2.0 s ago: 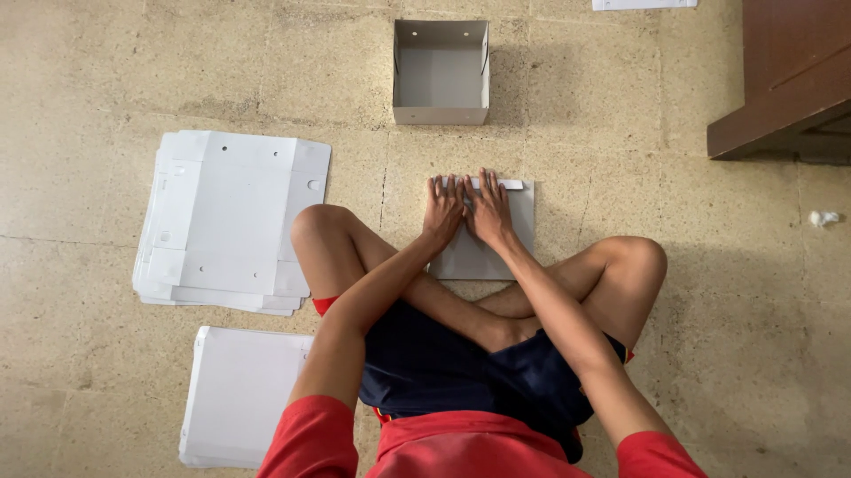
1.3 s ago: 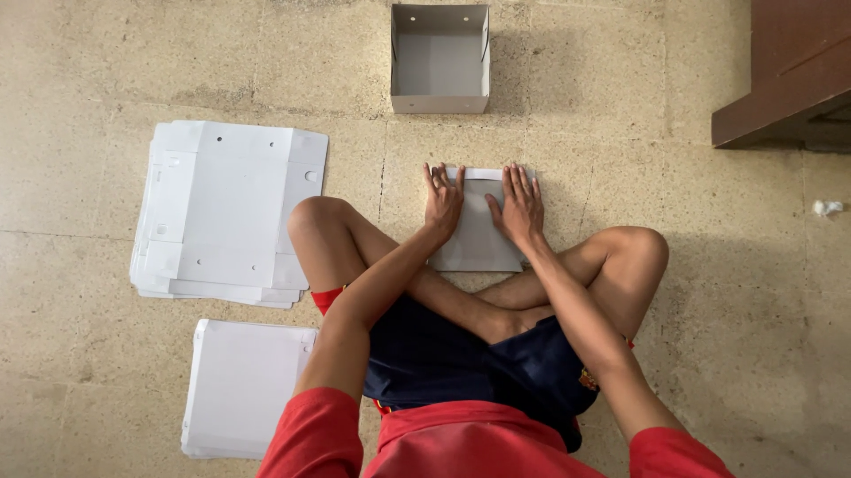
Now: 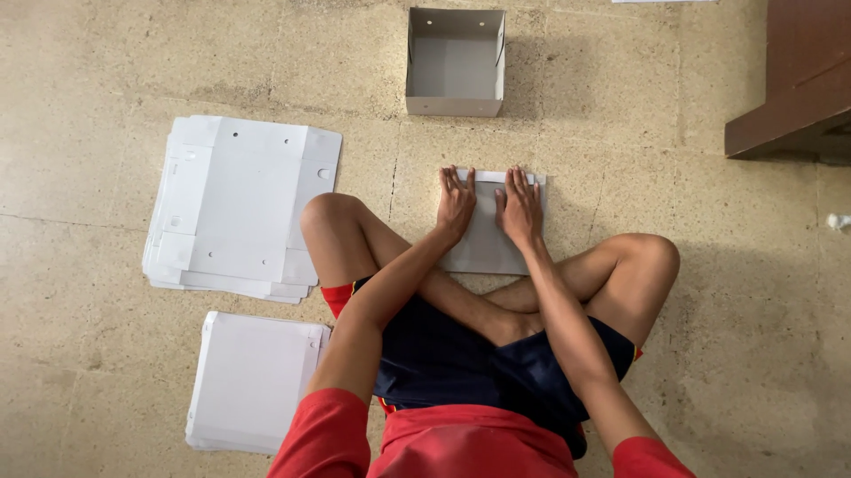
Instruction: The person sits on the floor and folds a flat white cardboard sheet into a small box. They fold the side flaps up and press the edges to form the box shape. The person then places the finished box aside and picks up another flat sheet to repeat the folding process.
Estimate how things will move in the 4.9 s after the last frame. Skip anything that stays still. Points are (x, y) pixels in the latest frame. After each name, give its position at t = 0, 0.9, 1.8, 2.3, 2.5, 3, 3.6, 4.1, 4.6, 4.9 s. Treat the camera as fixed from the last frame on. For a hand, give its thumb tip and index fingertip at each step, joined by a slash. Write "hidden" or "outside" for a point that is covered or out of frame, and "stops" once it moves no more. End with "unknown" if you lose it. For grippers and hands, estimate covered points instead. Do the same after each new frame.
grey and white cardboard lid sheet: (491, 222) (492, 221) (491, 220) (498, 200) (498, 198) (497, 205) (491, 206) stops
left hand: (466, 192)/(472, 170) (464, 191)/(472, 168) (469, 189)/(474, 170) (445, 191)/(446, 182) (447, 200)/(442, 191) (455, 165)/(444, 161) (437, 169)/(435, 161) (444, 174)/(453, 145) (449, 182)/(452, 169) (451, 192)/(454, 169)
right hand: (495, 191)/(508, 171) (493, 194)/(508, 170) (488, 194)/(504, 167) (476, 188)/(496, 155) (478, 186)/(497, 161) (477, 194)/(486, 172) (534, 170)/(533, 169) (537, 187)/(531, 153) (535, 189)/(527, 169) (513, 191)/(525, 168)

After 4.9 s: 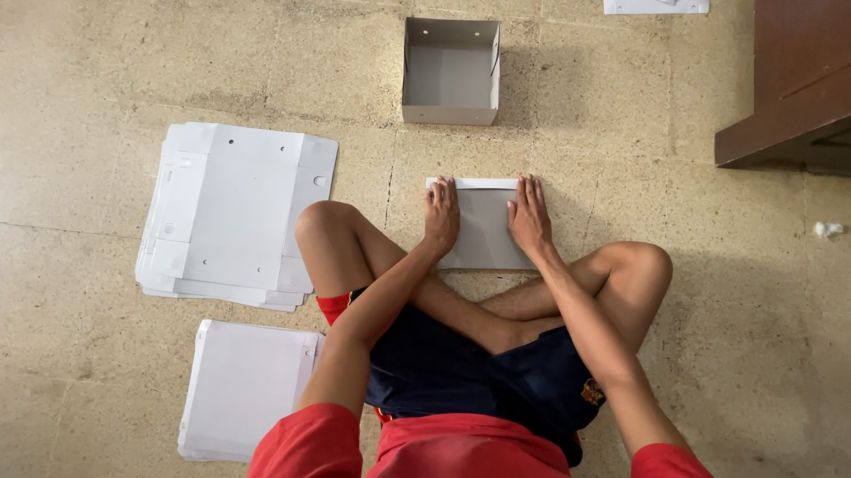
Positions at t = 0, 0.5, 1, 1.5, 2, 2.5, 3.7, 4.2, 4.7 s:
grey and white cardboard lid sheet: (487, 223) (483, 222) (485, 221) (482, 222) (481, 223) (483, 226) (473, 228) (462, 227) (474, 219)
left hand: (447, 204)/(451, 181) (449, 205)/(452, 182) (458, 203)/(454, 180) (452, 202)/(450, 179) (445, 205)/(450, 180) (443, 185)/(440, 182) (449, 172)/(441, 168) (448, 167)/(441, 164) (421, 204)/(404, 188)
right hand: (509, 204)/(521, 180) (490, 200)/(514, 178) (462, 202)/(469, 178) (462, 206)/(472, 177) (482, 206)/(504, 180) (512, 195)/(520, 171) (519, 190)/(517, 184) (521, 214)/(521, 215) (519, 253)/(520, 255)

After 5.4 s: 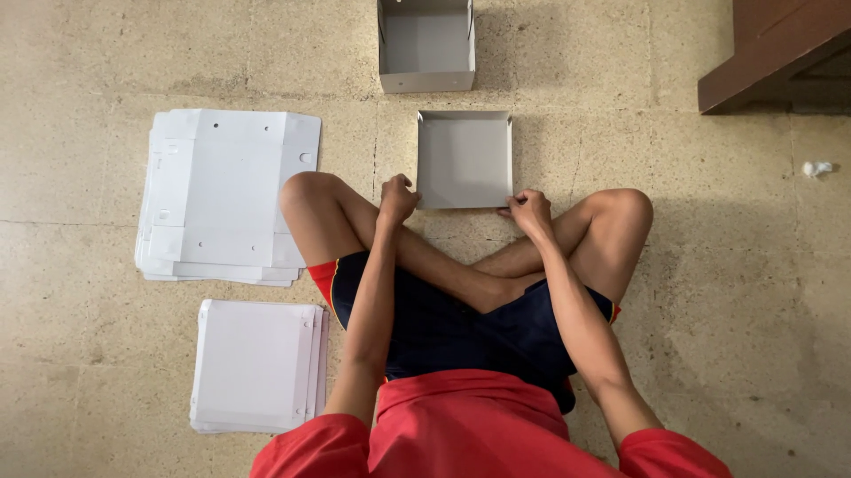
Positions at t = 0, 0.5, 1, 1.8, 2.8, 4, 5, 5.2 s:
left hand: (420, 198)/(410, 189) (406, 193)/(404, 191) (405, 188)/(399, 193) (407, 178)/(404, 181) (404, 187)/(401, 192) (416, 186)/(411, 183) (423, 213)/(413, 216) (423, 211)/(414, 214)
right hand: (506, 200)/(509, 204) (500, 197)/(503, 201) (491, 201)/(497, 201) (489, 196)/(495, 199) (485, 203)/(493, 201) (501, 192)/(503, 201) (508, 202)/(512, 216) (508, 203)/(512, 217)

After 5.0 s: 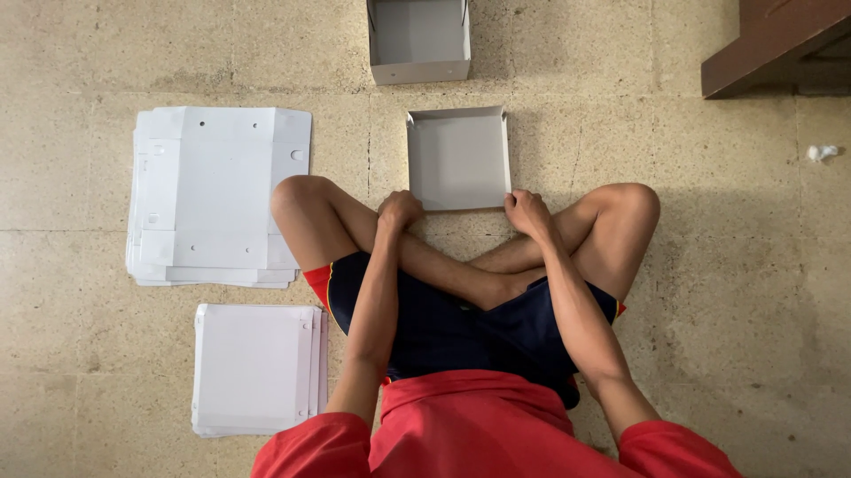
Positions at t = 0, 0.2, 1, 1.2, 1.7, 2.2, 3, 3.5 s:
grey and white cardboard lid sheet: (459, 159) (458, 161) (460, 154) (458, 155) (456, 156) (452, 145) stops
left hand: (419, 210)/(409, 213) (419, 208)/(409, 211) (426, 181)/(417, 164) (484, 204)/(480, 188) (495, 211)/(494, 209) (486, 199)/(486, 198) stops
right hand: (506, 196)/(511, 211) (506, 197)/(510, 211) (503, 196)/(511, 214) (501, 195)/(510, 212) (504, 187)/(513, 207) (500, 190)/(502, 204) (494, 189)/(493, 194) (495, 192)/(493, 200)

